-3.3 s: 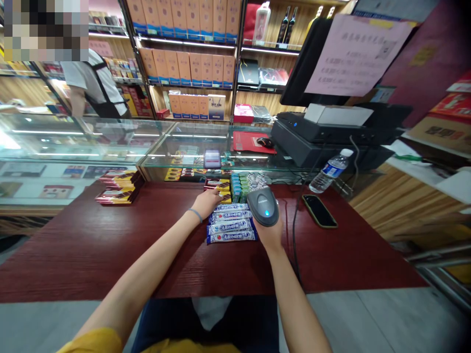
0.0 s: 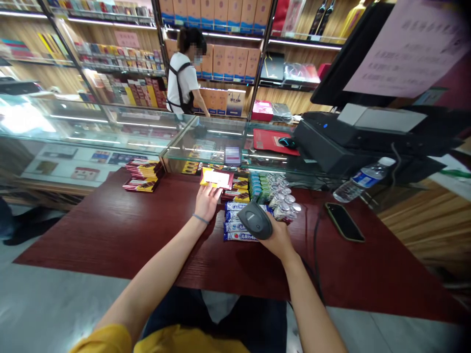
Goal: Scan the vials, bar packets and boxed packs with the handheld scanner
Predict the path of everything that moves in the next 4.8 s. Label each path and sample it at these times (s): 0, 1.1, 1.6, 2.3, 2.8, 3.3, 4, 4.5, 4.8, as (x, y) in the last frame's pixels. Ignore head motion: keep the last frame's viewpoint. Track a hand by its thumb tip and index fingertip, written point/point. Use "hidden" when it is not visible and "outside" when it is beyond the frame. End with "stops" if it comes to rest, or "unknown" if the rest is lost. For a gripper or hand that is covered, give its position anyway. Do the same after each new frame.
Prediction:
gray handheld barcode scanner: (255, 222) (285, 212) (286, 212) (275, 215) (264, 222) (265, 221) (270, 218) (261, 214) (254, 219)
yellow and maroon boxed pack: (217, 178) (236, 185) (237, 187) (235, 186) (235, 186) (235, 186) (235, 186) hidden hidden
yellow and maroon boxed pack: hidden hidden hidden hidden (138, 179) (144, 184) (197, 173) (223, 177) (223, 176)
left hand: (212, 183)/(209, 183) (235, 192)/(237, 190) (245, 198)/(245, 200) (203, 191)/(210, 186) (143, 192)/(149, 179) (145, 192)/(150, 184) (193, 177)/(188, 176) (221, 182)/(216, 182) (220, 181)/(216, 181)
right hand: (257, 229)/(255, 215) (270, 217)/(286, 205) (272, 216)/(288, 204) (265, 222)/(275, 209) (258, 227)/(263, 211) (258, 227)/(264, 210) (262, 224)/(272, 208) (259, 224)/(267, 206) (256, 228)/(255, 215)

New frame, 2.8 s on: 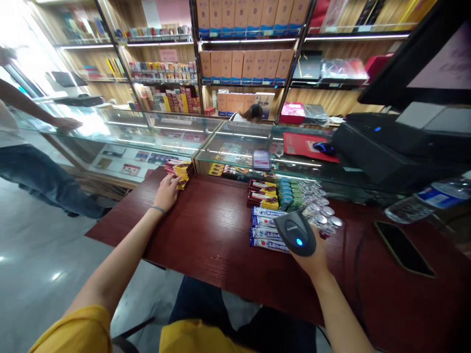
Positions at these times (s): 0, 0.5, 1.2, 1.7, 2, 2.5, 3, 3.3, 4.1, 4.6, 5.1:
gray handheld barcode scanner: (296, 233) (297, 232) (304, 230) (293, 224) (285, 229) (306, 224) (320, 223) (321, 223) (319, 227) (294, 225) (278, 222)
yellow and maroon boxed pack: (174, 177) (177, 182) (227, 175) (251, 181) (252, 180) (244, 175) (265, 182) stops
left hand: (177, 190)/(182, 178) (178, 189)/(182, 183) (223, 179)/(218, 178) (249, 186)/(244, 185) (249, 185)/(244, 185) (241, 179)/(236, 177) (259, 186)/(265, 182) (265, 188)/(270, 189) (252, 186)/(260, 184) (186, 174)/(190, 168) (179, 175)/(186, 168)
right hand: (288, 237)/(295, 221) (289, 237)/(297, 220) (293, 235)/(307, 219) (290, 235)/(300, 216) (286, 239)/(286, 225) (297, 232)/(307, 220) (305, 229)/(323, 217) (306, 228)/(323, 215) (304, 230)/(319, 220) (285, 231)/(292, 218) (276, 231)/(280, 214)

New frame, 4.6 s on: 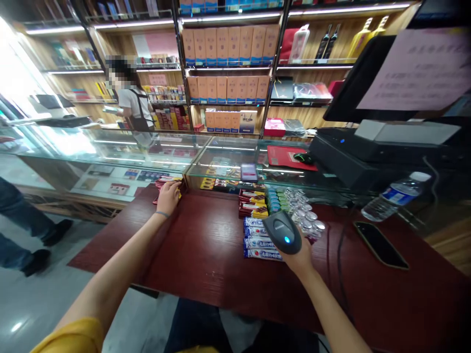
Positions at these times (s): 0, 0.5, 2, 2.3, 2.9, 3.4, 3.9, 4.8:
gray handheld barcode scanner: (283, 232) (268, 231) (276, 249) (289, 247) (309, 248) (312, 248) (298, 236) (240, 221)
yellow and maroon boxed pack: (170, 185) (169, 185) (229, 194) (232, 186) (252, 194) (254, 194) (253, 194) hidden
left hand: (178, 190)/(182, 184) (171, 192)/(177, 184) (228, 199)/(224, 198) (230, 191)/(228, 187) (251, 198)/(257, 197) (253, 200)/(259, 201) (214, 199)/(219, 196) (174, 208)/(176, 200)
right hand: (275, 239)/(281, 225) (267, 240)/(269, 222) (281, 260)/(280, 239) (289, 257)/(294, 238) (302, 255)/(311, 235) (304, 255)/(314, 237) (291, 246)/(299, 229) (244, 231)/(243, 216)

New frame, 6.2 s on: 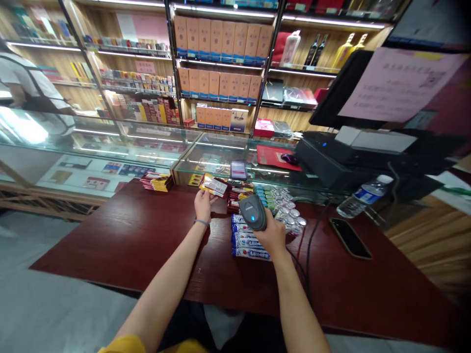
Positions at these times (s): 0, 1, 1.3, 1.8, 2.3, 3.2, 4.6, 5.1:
gray handheld barcode scanner: (252, 213) (257, 210) (273, 204) (282, 203) (281, 204) (253, 210) (253, 209) (247, 214)
yellow and maroon boxed pack: (214, 185) (210, 184) (221, 180) (242, 191) (243, 194) hidden hidden hidden
yellow and maroon boxed pack: hidden hidden hidden hidden hidden (157, 181) (210, 182) (208, 184)
left hand: (210, 187)/(209, 190) (210, 190)/(205, 190) (220, 187)/(217, 183) (241, 195)/(245, 193) (240, 198)/(249, 193) (166, 191)/(171, 181) (207, 186)/(205, 186) (204, 188)/(203, 187)
right hand: (254, 222)/(257, 209) (255, 222)/(260, 209) (266, 216)/(274, 205) (273, 213)/(281, 205) (272, 213)/(281, 203) (248, 221)/(256, 209) (251, 220)/(259, 204) (245, 226)/(248, 211)

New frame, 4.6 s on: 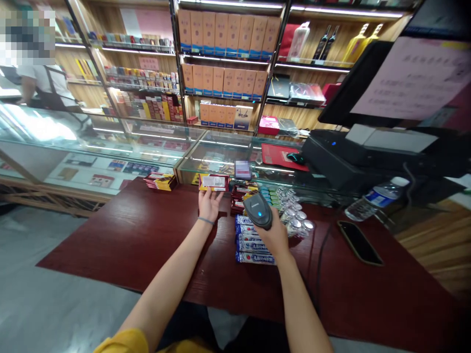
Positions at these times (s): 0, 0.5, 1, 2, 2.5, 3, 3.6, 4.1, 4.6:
gray handheld barcode scanner: (258, 211) (252, 216) (281, 207) (291, 206) (288, 206) (271, 209) (254, 213) (256, 214) (261, 210)
yellow and maroon boxed pack: (214, 182) (211, 184) (220, 186) (247, 205) (248, 205) (246, 206) hidden hidden hidden
yellow and maroon boxed pack: hidden hidden hidden hidden hidden (161, 179) (159, 180) (160, 181) (208, 186)
left hand: (210, 186)/(209, 186) (207, 188)/(206, 188) (216, 190)/(212, 187) (250, 210)/(254, 208) (248, 210)/(255, 207) (202, 199)/(206, 192) (163, 188)/(170, 179) (162, 184)/(166, 180) (203, 187)/(198, 187)
right hand: (256, 222)/(264, 206) (250, 229)/(253, 213) (271, 217)/(279, 207) (277, 216)/(290, 203) (275, 215)/(285, 204) (261, 220)/(269, 212) (249, 224)/(255, 211) (250, 224)/(257, 213) (257, 222)/(265, 209)

